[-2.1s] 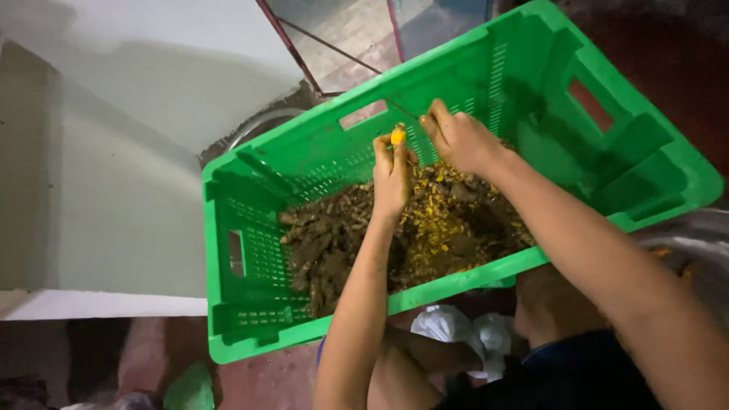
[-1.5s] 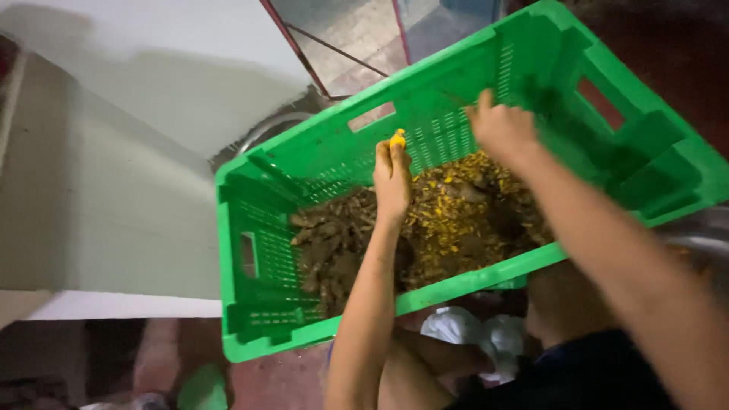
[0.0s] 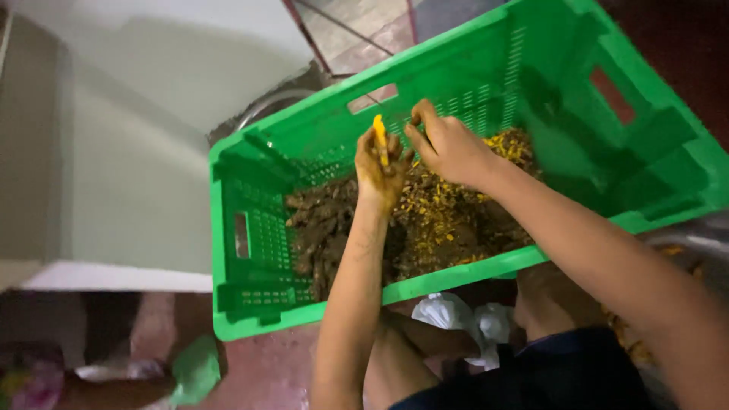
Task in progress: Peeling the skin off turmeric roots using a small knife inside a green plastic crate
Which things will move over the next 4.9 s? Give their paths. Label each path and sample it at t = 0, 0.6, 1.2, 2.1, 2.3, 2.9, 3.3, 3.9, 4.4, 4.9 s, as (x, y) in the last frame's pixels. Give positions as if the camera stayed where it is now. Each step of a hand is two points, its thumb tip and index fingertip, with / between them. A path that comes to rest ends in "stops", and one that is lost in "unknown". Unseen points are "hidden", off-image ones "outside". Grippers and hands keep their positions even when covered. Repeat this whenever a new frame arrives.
partly peeled turmeric root: (380, 139) (361, 139) (354, 136) (362, 134) (362, 142) (357, 143) (351, 139) (360, 144) (357, 147) (355, 153)
small knife: (408, 122) (372, 150) (367, 138) (360, 138) (361, 127) (356, 163) (359, 177) (357, 144) (367, 146) (365, 154)
left hand: (374, 127)/(384, 133) (352, 132)/(361, 108) (347, 124)/(352, 100) (343, 121)/(360, 92) (347, 122)/(360, 94) (348, 123)/(351, 100) (338, 121)/(347, 97) (348, 125)/(355, 102) (343, 128)/(351, 102) (347, 131)/(356, 109)
right hand: (409, 128)/(416, 122) (396, 170)/(379, 149) (384, 155)/(390, 143) (376, 157)/(370, 142) (385, 153)/(378, 147) (389, 166)/(376, 158) (381, 171)/(368, 168) (386, 160)/(379, 153) (389, 166)/(379, 152) (393, 168)/(382, 155)

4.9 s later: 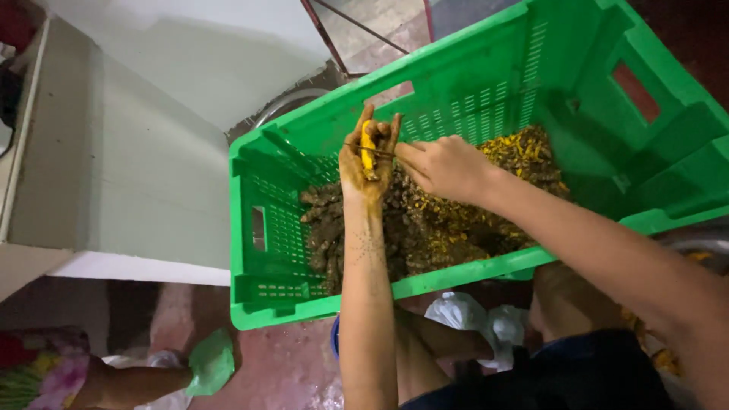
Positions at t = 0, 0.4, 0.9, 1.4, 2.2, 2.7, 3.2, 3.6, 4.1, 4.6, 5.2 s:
partly peeled turmeric root: (368, 150) (374, 149) (372, 136) (378, 139) (375, 138) (371, 134) (367, 148) (374, 149) (360, 142) (361, 154) (357, 154)
small knife: (377, 151) (381, 147) (379, 135) (385, 117) (387, 142) (375, 171) (374, 141) (384, 130) (370, 166) (365, 165) (371, 173)
left hand: (361, 129)/(370, 107) (366, 125)/(378, 109) (353, 119)/(363, 93) (366, 115)/(380, 88) (370, 125)/(374, 97) (363, 123)/(371, 94) (358, 126)/(373, 99) (371, 128)/(383, 100) (353, 127)/(362, 101) (352, 138)/(356, 112) (344, 142)/(344, 121)
right hand: (405, 166)/(395, 152) (399, 163)/(389, 150) (380, 166)/(383, 142) (401, 138)/(397, 122) (409, 154)/(396, 145) (402, 174)/(390, 160) (397, 153)/(386, 138) (403, 145)/(399, 135) (394, 174)/(384, 161) (399, 176)/(388, 165) (396, 181)/(383, 165)

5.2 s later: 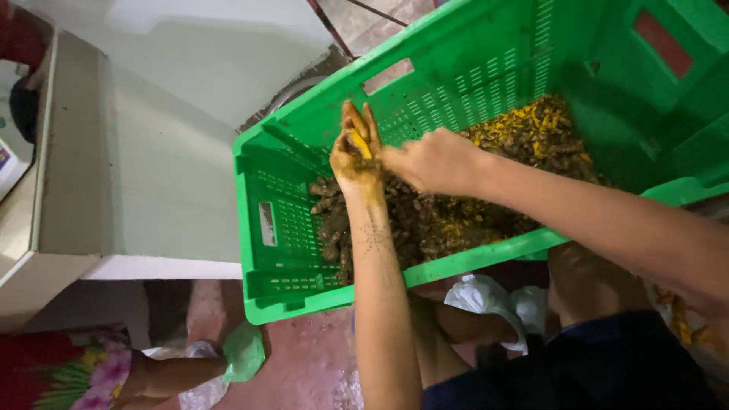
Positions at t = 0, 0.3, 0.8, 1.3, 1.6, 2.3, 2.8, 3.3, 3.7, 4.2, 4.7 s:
partly peeled turmeric root: (359, 142) (356, 135) (383, 131) (374, 121) (377, 133) (367, 130) (371, 130) (373, 128) (378, 128) (372, 128) (364, 127)
small knife: (370, 162) (374, 141) (387, 108) (377, 137) (376, 122) (381, 150) (374, 121) (371, 115) (385, 124) (374, 108) (380, 149)
left hand: (344, 132)/(343, 110) (341, 125)/(337, 103) (370, 102)/(381, 76) (365, 112)/(369, 90) (372, 113)/(372, 90) (362, 126)/(356, 100) (360, 120)/(361, 101) (365, 124)/(360, 103) (371, 126)/(363, 103) (360, 112)/(364, 88) (351, 116)/(353, 89)
right hand: (397, 168)/(383, 153) (395, 155)/(386, 141) (381, 133)/(386, 140) (395, 137)/(390, 119) (396, 138)/(393, 122) (409, 154)/(405, 143) (394, 133)/(394, 123) (399, 136)/(395, 124) (403, 140)/(398, 128) (395, 129)/(392, 114) (397, 156)/(389, 132)

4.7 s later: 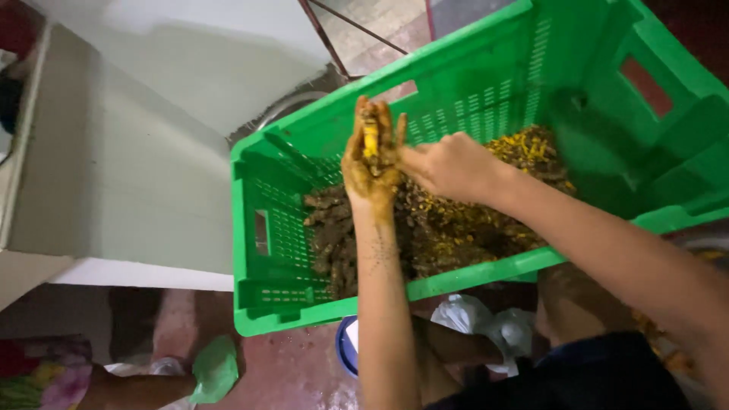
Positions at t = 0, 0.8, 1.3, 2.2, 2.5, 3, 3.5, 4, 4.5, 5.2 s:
small knife: (387, 162) (386, 149) (383, 165) (377, 170) (380, 133) (378, 138) (388, 173) (382, 178) (379, 171) (390, 146)
left hand: (359, 128)/(362, 103) (372, 131)/(372, 106) (369, 132)/(370, 109) (368, 128)/(373, 101) (366, 127)/(368, 100) (362, 127)/(362, 100) (359, 127)/(358, 104) (353, 150)/(359, 108) (365, 125)/(362, 106) (360, 117)/(365, 103)
right hand: (405, 170)/(397, 146) (399, 165)/(393, 148) (402, 182)/(390, 162) (402, 175)/(395, 153) (402, 151)/(395, 123) (399, 152)/(393, 132) (407, 182)/(404, 167) (407, 191)/(396, 177) (401, 186)/(400, 176) (384, 178)/(387, 158)

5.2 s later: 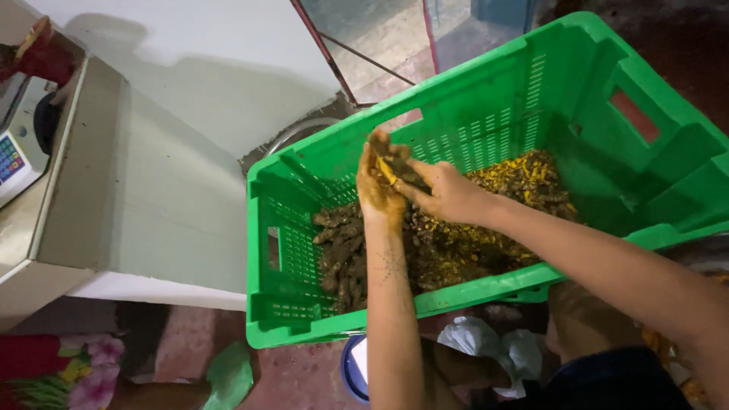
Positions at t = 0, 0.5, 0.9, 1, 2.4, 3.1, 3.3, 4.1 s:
partly peeled turmeric root: (387, 172) (392, 158) (387, 182) (388, 176) (385, 166) (397, 162) (395, 164) (383, 171)
small knife: (400, 166) (388, 175) (391, 189) (395, 186) (419, 149) (406, 153) (406, 157) (397, 198)
left hand: (372, 140)/(377, 129) (386, 150)/(394, 123) (371, 150)/(384, 127) (365, 145)/(397, 126) (367, 147)/(378, 146) (388, 142)/(388, 119) (386, 146)/(390, 124) (373, 156)/(373, 131)
right hand: (394, 195)/(397, 177) (405, 187)/(404, 173) (409, 202)/(413, 198) (409, 201)/(420, 201) (437, 161)/(438, 144) (419, 169)/(424, 149) (419, 174)/(422, 154) (421, 206)/(412, 186)

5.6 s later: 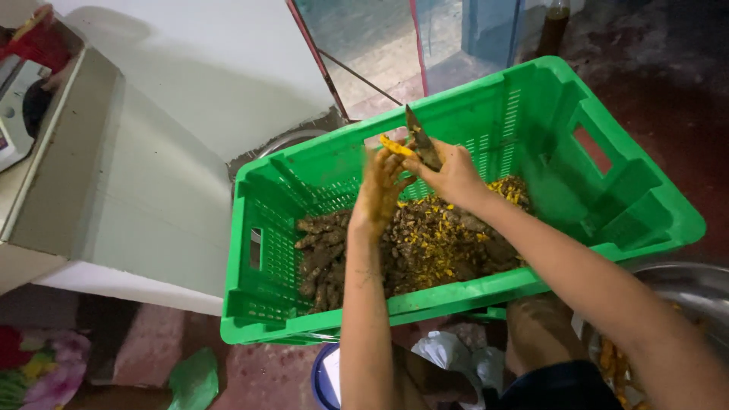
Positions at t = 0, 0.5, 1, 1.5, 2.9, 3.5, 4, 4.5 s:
partly peeled turmeric root: (398, 148) (389, 159) (377, 160) (366, 171) (369, 190) (371, 197) (367, 196) (379, 199)
small knife: (421, 139) (397, 159) (383, 186) (380, 186) (375, 179) (377, 184) (382, 189) (371, 187)
left hand: (364, 149)/(401, 140) (381, 153)/(391, 149) (368, 159)/(370, 134) (361, 167)/(359, 148) (350, 164)/(355, 162) (355, 167)/(358, 171) (353, 169)/(356, 175) (362, 167)/(368, 171)
right hand: (397, 170)/(410, 164) (404, 174)/(406, 164) (400, 189)/(397, 181) (396, 196)/(387, 182) (393, 198)/(387, 181) (389, 200)/(386, 187) (397, 213)/(386, 195) (393, 206)/(388, 190)

